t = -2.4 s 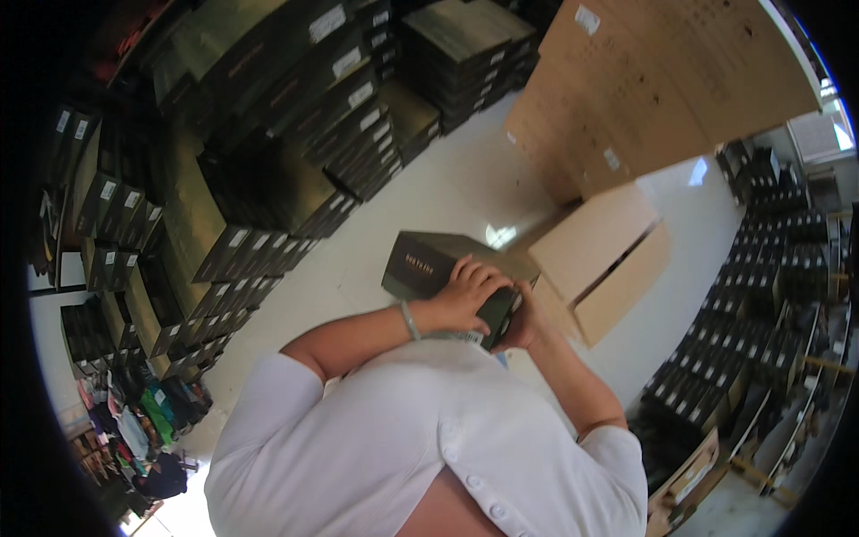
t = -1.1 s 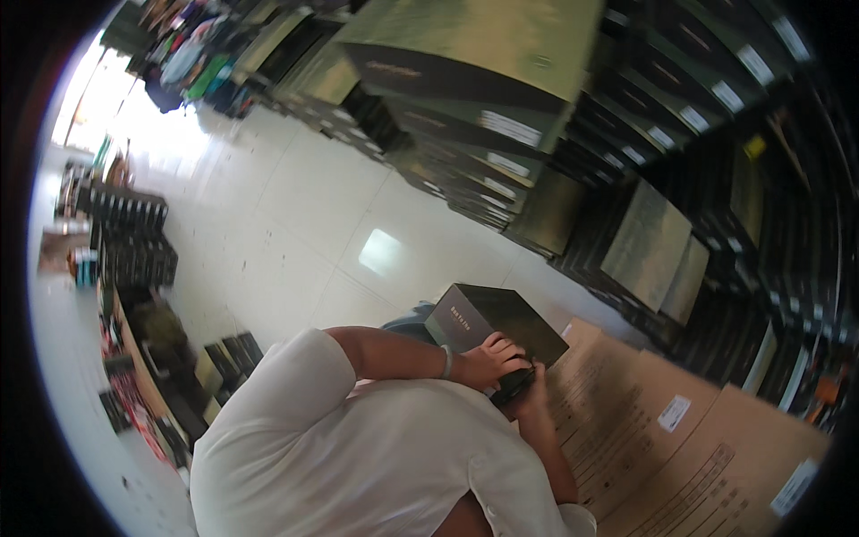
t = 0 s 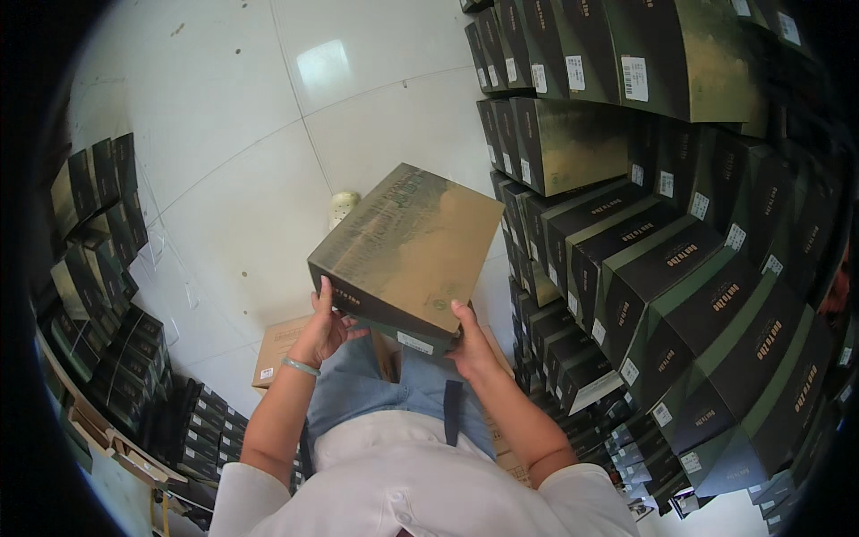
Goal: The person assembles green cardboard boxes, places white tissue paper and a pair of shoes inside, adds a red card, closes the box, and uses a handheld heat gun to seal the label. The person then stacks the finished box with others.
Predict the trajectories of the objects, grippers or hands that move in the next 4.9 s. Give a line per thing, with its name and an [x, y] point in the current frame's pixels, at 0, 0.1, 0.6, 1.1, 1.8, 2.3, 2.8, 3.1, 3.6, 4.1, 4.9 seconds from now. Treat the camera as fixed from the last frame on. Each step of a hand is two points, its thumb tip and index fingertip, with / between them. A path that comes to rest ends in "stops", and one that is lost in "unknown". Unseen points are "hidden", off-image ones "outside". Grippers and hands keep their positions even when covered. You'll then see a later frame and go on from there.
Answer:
green and tan shoebox: [407, 255] [405, 244] [426, 231] [402, 222] [403, 226] [503, 199] [615, 157] [641, 164] [641, 164] hidden hidden
left hand: [323, 278]/[347, 286] [324, 272]/[343, 282] [364, 253]/[349, 267] [356, 248]/[345, 258] [349, 263]/[335, 260] [448, 241]/[420, 204] [562, 154]/[519, 118] [502, 175]/[466, 144] [212, 181]/[171, 197] [115, 174]/[96, 217] unknown
right hand: [458, 301]/[449, 299] [451, 296]/[445, 294] [460, 294]/[456, 290] [436, 275]/[427, 278] [426, 309]/[421, 301] [502, 307]/[497, 275] [547, 260]/[541, 245] [503, 321]/[496, 308] [493, 125]/[485, 123] unknown

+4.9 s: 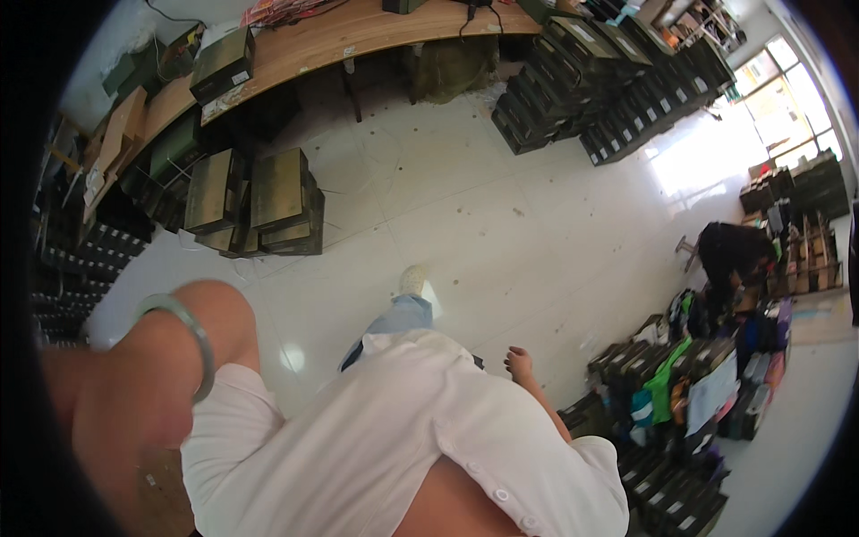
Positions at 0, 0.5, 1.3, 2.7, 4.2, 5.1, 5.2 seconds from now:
dark green shoebox: [401, 5] [401, 5] outside [445, 256] hidden hidden hidden
right hand: [508, 353]/[509, 347] [524, 232]/[522, 230] [529, 135]/[529, 136] [495, 100]/[491, 104] [405, 102]/[402, 104] [302, 168]/[304, 166] [303, 168]/[306, 165]

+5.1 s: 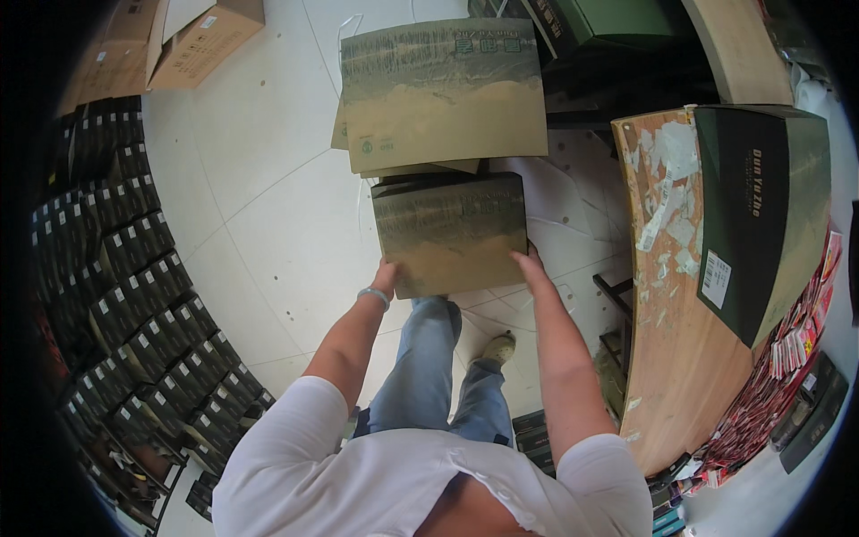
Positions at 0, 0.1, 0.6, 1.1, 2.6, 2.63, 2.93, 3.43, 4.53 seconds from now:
green and tan shoebox with hinged lid: [451, 236] [452, 239] [506, 436] [676, 456] [707, 424] [709, 429] [716, 461] [736, 395] [750, 367]
left hand: [401, 265]/[399, 251] [400, 264]/[398, 252] [348, 440]/[336, 398] [582, 430]/[592, 395] [727, 334]/[700, 361] [730, 333]/[701, 361] [726, 385]/[722, 351] [686, 339]/[711, 316] [692, 396]/[728, 372]
right hand: [509, 251]/[522, 238] [505, 258]/[519, 246] [542, 473]/[593, 435] [670, 448]/[686, 442] [651, 460]/[648, 441] [654, 465]/[651, 446] [681, 502]/[682, 490] [738, 393]/[753, 389] [587, 523]/[577, 522]

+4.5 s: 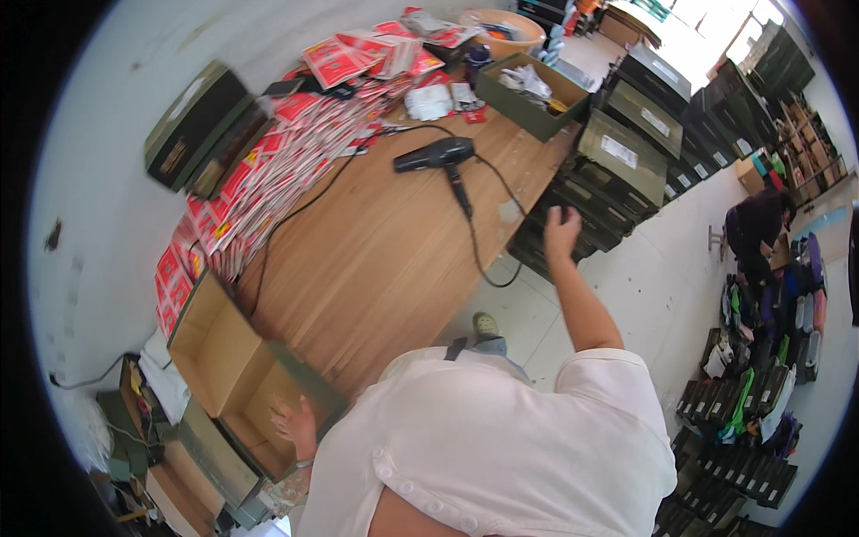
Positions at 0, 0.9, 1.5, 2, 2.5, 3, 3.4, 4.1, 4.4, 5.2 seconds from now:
worn green shoebox with shipping label: [619, 161] [600, 162] [582, 165] [377, 262] [366, 275] [360, 270] [364, 261] [318, 226] [323, 228] [336, 260]
white tissue paper: hidden hidden hidden hidden hidden hidden hidden [334, 253] [331, 252] [282, 168]
left hand: [302, 403]/[271, 400] [410, 310]/[397, 299] [402, 322]/[390, 312] [385, 298]/[355, 310] [375, 322]/[362, 325] [330, 321]/[318, 334] [334, 317]/[337, 322] [318, 327]/[318, 325] [376, 325]/[362, 320] [386, 330]/[382, 333]
right hand: [553, 209]/[568, 209] [623, 200]/[614, 199] [606, 212]/[593, 210] [436, 296]/[429, 292] [425, 248]/[434, 237] [442, 218]/[446, 221] [442, 212]/[440, 228] [389, 196]/[391, 201] [379, 267]/[375, 253] [219, 64]/[207, 59]

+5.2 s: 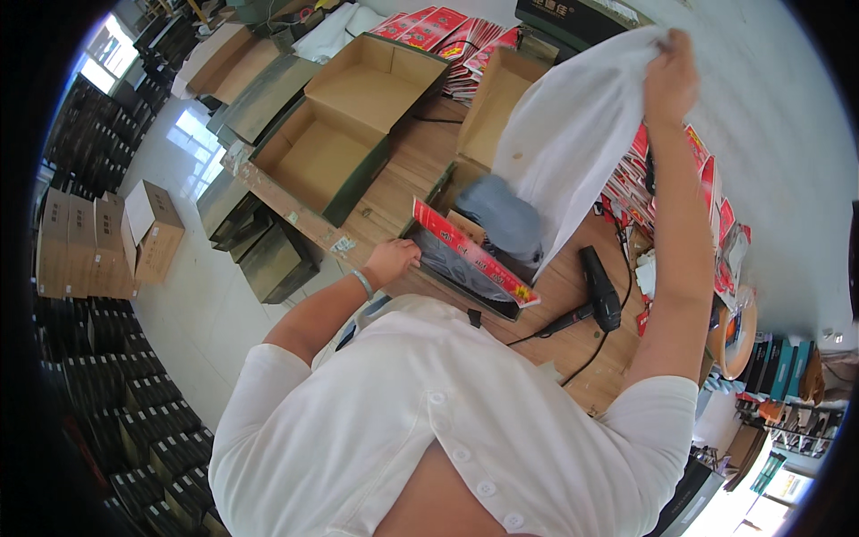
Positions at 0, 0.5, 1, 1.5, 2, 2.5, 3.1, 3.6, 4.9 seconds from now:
worn green shoebox with shipping label: [490, 201] [524, 180] stops
white tissue paper: [574, 141] [572, 110] [565, 61] [381, 110] [359, 119] [364, 132] [372, 131] [380, 123] [380, 123]
gray shoe: [502, 217] [502, 217] [502, 217] [502, 217] [502, 217] [502, 217] [502, 217] [502, 217] [368, 125]
left hand: [420, 261]/[417, 257] [460, 184]/[458, 152] [388, 110]/[396, 109] [300, 123]/[298, 138] [302, 134]/[302, 147] [312, 149]/[309, 151] [309, 196]/[327, 161] [296, 201]/[298, 194] [327, 159]/[350, 146]

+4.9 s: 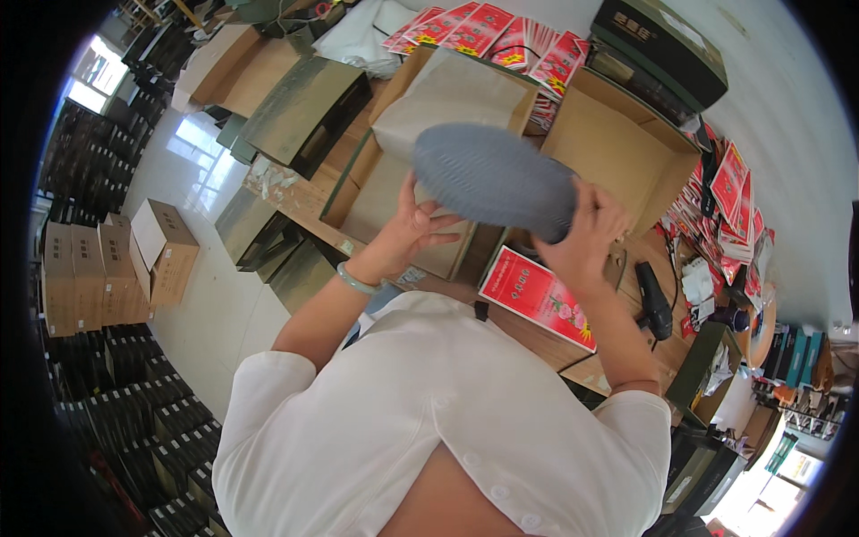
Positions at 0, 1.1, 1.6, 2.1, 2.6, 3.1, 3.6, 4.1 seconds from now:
gray shoe: [494, 181] [349, 217] [365, 223] [386, 229] stops
red printed card packet: [541, 298] [541, 298] [541, 298] [567, 276] [545, 253] [524, 258] [483, 252] [472, 256]
left hand: [420, 209]/[434, 184] [348, 209]/[338, 190] [365, 225]/[346, 204] [392, 223]/[385, 196] [494, 251]/[503, 219] [465, 255]/[474, 228] [444, 255]/[451, 229] [414, 231]/[415, 226]
right hand: [536, 231]/[573, 181] [399, 248]/[401, 211] [416, 246]/[427, 214] [584, 282]/[595, 271] [570, 268]/[574, 262] [554, 273]/[558, 268] [527, 268]/[530, 264] [517, 266]/[522, 255]

